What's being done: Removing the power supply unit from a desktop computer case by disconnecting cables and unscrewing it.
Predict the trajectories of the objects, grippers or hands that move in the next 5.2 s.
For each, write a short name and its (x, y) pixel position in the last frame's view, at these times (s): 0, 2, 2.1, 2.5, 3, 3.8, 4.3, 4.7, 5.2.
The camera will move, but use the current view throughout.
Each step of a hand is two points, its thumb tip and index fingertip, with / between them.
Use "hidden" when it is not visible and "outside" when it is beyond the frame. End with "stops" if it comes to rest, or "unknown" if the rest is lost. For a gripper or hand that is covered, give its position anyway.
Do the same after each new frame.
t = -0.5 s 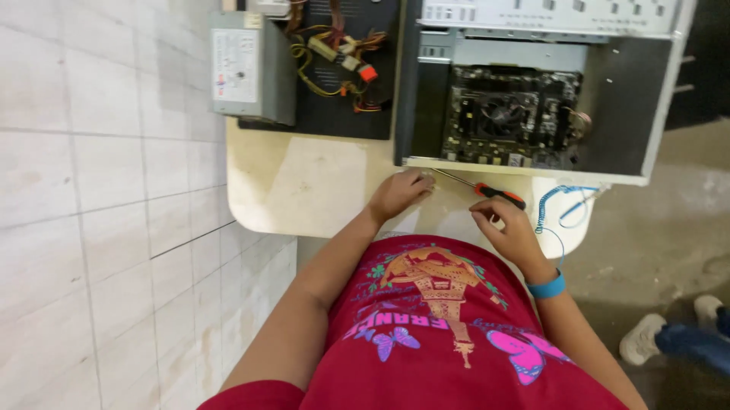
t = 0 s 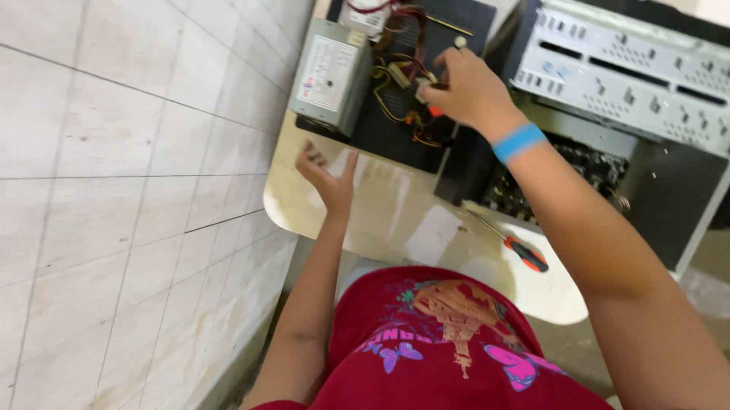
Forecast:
gray power supply unit with attached cables: (333, 77) (326, 5) outside outside outside outside outside outside outside
silver hard drive with red cable: (366, 14) (366, 14) (366, 14) (366, 14) outside (379, 71) (395, 91) (395, 84) (411, 56)
left hand: (352, 151)/(310, 142) (341, 54)/(281, 34) (343, 23)/outside outside outside outside (377, 10)/outside (378, 21)/(319, 4) (379, 24)/(317, 8)
right hand: (421, 88)/(439, 64) outside outside outside outside (382, 79)/(366, 28) (386, 101)/(397, 35) (359, 107)/(400, 38) (399, 94)/(394, 8)

